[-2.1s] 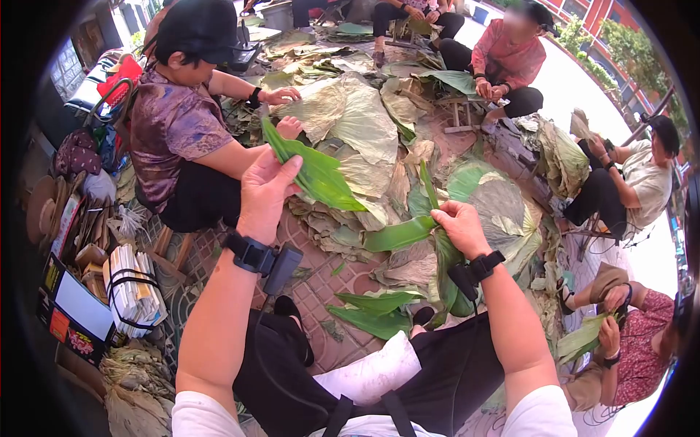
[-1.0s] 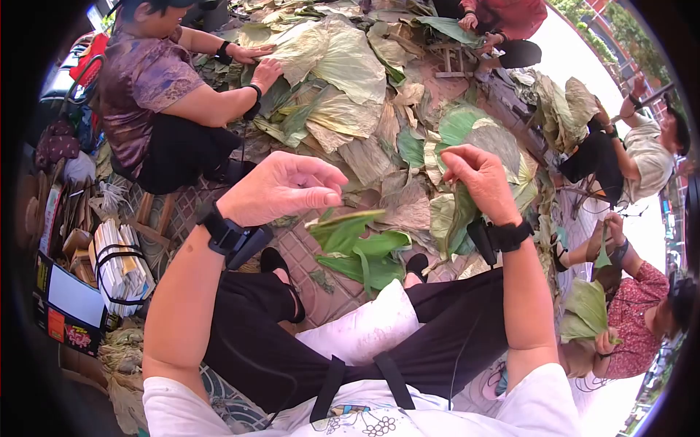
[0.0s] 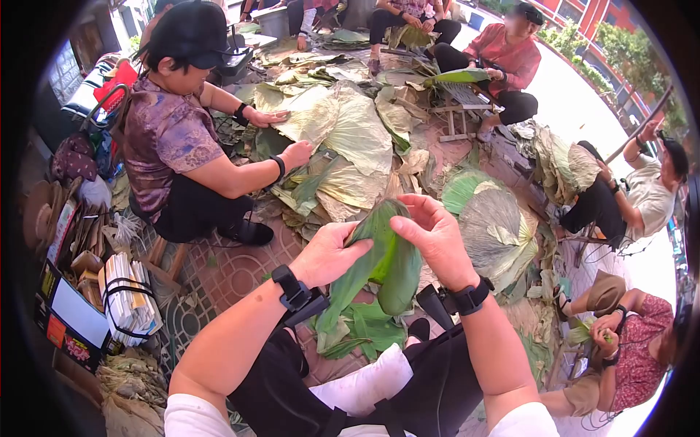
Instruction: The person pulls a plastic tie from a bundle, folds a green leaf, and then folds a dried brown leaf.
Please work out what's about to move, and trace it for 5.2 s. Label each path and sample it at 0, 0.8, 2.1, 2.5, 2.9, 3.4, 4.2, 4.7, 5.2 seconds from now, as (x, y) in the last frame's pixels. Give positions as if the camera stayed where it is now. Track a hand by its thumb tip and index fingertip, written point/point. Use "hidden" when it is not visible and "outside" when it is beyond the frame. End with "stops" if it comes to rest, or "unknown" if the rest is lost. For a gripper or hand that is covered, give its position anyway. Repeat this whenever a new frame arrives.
large green lotus leaf: (377, 257) (376, 283) (367, 300) (354, 295) (372, 282) (367, 289) (357, 289) (366, 281) (343, 295)
left hand: (371, 243)/(378, 241) (370, 238)/(367, 236) (376, 231)/(373, 227) (371, 251)/(372, 244) (359, 247)/(375, 230) (375, 237)/(374, 232) (375, 234)/(371, 232) (369, 234)/(365, 226) (366, 258)/(375, 255)
right hand: (399, 216)/(401, 199) (387, 242)/(386, 239) (389, 229)/(383, 231) (385, 253)/(379, 253) (385, 231)/(381, 237) (382, 230)/(378, 235) (382, 232)/(382, 234) (378, 225)/(373, 228) (376, 246)/(377, 263)

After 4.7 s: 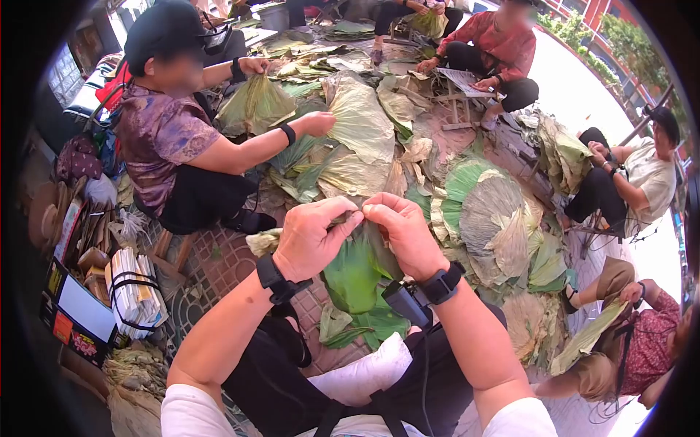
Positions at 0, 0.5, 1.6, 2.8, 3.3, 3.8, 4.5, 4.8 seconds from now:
large green lotus leaf: (357, 267) (331, 281) (330, 332) (329, 264) (292, 238) (252, 233) (357, 287) (380, 283)
left hand: (359, 219)/(356, 211) (354, 243)/(364, 240) (334, 313)/(335, 322) (304, 201)/(310, 206) (235, 173)/(243, 173) (208, 171)/(224, 168) (360, 250)/(357, 238) (359, 242)/(362, 233)
right hand: (369, 210)/(364, 213) (364, 231)/(365, 248) (373, 301)/(375, 316) (375, 238)/(374, 230) (450, 231)/(453, 228) (445, 280)/(444, 275) (358, 263)/(362, 232) (384, 243)/(385, 234)

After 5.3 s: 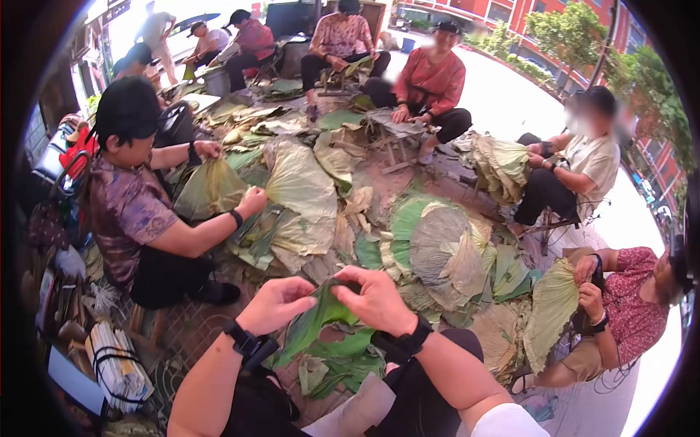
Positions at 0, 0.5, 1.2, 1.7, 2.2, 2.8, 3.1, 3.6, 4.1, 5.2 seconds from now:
large green lotus leaf: (317, 317) (314, 328) (307, 334) (303, 343) (310, 335) (313, 327) (312, 327) (287, 320) (276, 319) (224, 309)
left hand: (311, 301)/(314, 294) (307, 292)/(309, 286) (300, 309)/(300, 307) (297, 316)/(296, 312) (297, 308)/(297, 302) (302, 301)/(302, 293) (304, 298)/(303, 290) (284, 297)/(282, 290) (262, 290)/(259, 284) (185, 260)/(199, 259)
right hand: (338, 288)/(338, 281) (303, 315)/(303, 293) (308, 319)/(309, 308) (309, 319)/(306, 317) (309, 307)/(305, 311) (315, 294)/(312, 296) (318, 290)/(313, 294) (308, 301)/(307, 300) (334, 274)/(335, 280) (350, 313)/(354, 299)

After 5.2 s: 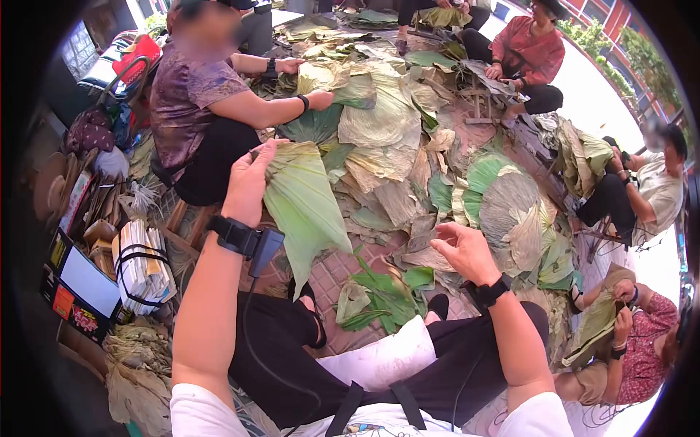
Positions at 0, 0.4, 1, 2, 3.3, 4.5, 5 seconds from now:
large green lotus leaf: (302, 205) (373, 190) (493, 200) (519, 326) (540, 309) (522, 289) (499, 330)
left hand: (270, 141)/(286, 144) (348, 148)/(365, 143) (393, 144)/(407, 148) (356, 141)/(360, 138) (300, 142)/(319, 139) (278, 132)/(294, 124) (311, 140)/(323, 133)
right hand: (436, 243)/(440, 230) (412, 220)/(414, 204) (532, 186)/(533, 160) (551, 331)/(560, 309) (551, 326)/(559, 309) (550, 296)/(554, 280) (519, 363)/(524, 354)

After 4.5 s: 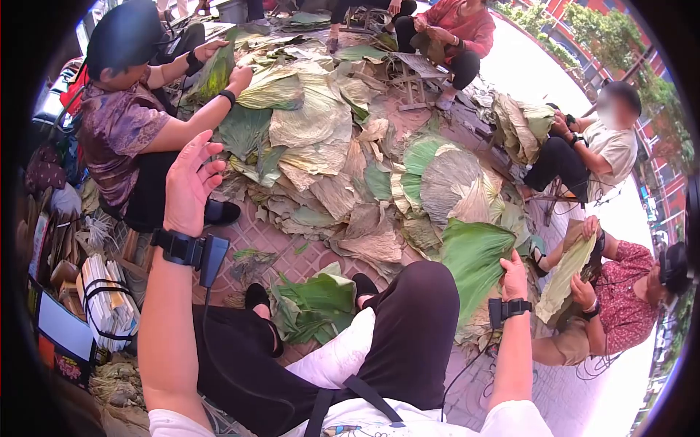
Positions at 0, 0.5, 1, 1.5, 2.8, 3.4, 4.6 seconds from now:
large green lotus leaf: (475, 260) (463, 304) (539, 279) (484, 267) (190, 353) (164, 340) (164, 340)
dried brown lotus leaf: (370, 238) (370, 238) (370, 238) (370, 238) (370, 238) (365, 236) (336, 229)
left hand: (196, 142)/(213, 133) (229, 145)/(242, 137) (127, 322)/(126, 310) (274, 387)/(269, 378) (221, 369)/(222, 372) (173, 148)/(189, 124) (308, 172)/(324, 184)
right hand: (504, 261)/(505, 245) (489, 333)/(492, 323) (488, 298)/(486, 289) (512, 300)/(518, 284) (350, 258)/(349, 255) (360, 255)/(364, 244) (323, 206)/(313, 187)

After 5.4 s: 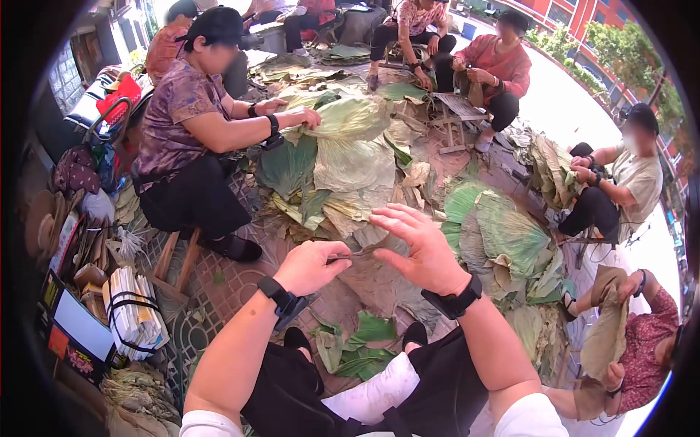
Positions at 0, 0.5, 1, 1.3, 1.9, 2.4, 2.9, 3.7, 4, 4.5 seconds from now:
dried brown lotus leaf: (377, 286) (364, 286) (367, 290) (362, 284) (358, 285) (355, 278) (343, 275) (305, 260) (346, 284) (385, 284)
left hand: (345, 260)/(344, 252) (356, 253)/(356, 248) (360, 258)/(359, 254) (358, 250)/(356, 246) (354, 242)/(351, 239) (338, 233)/(338, 229) (329, 230)/(328, 229) (273, 222)/(278, 219) (337, 235)/(343, 235) (357, 260)/(357, 254)
right hand: (382, 248)/(378, 218) (372, 258)/(368, 256) (370, 256)/(367, 258) (369, 246)/(364, 249) (365, 240)/(360, 245) (374, 240)/(366, 243) (374, 237)/(373, 242) (389, 312)/(391, 296) (374, 244)/(390, 205) (400, 243)/(396, 238)

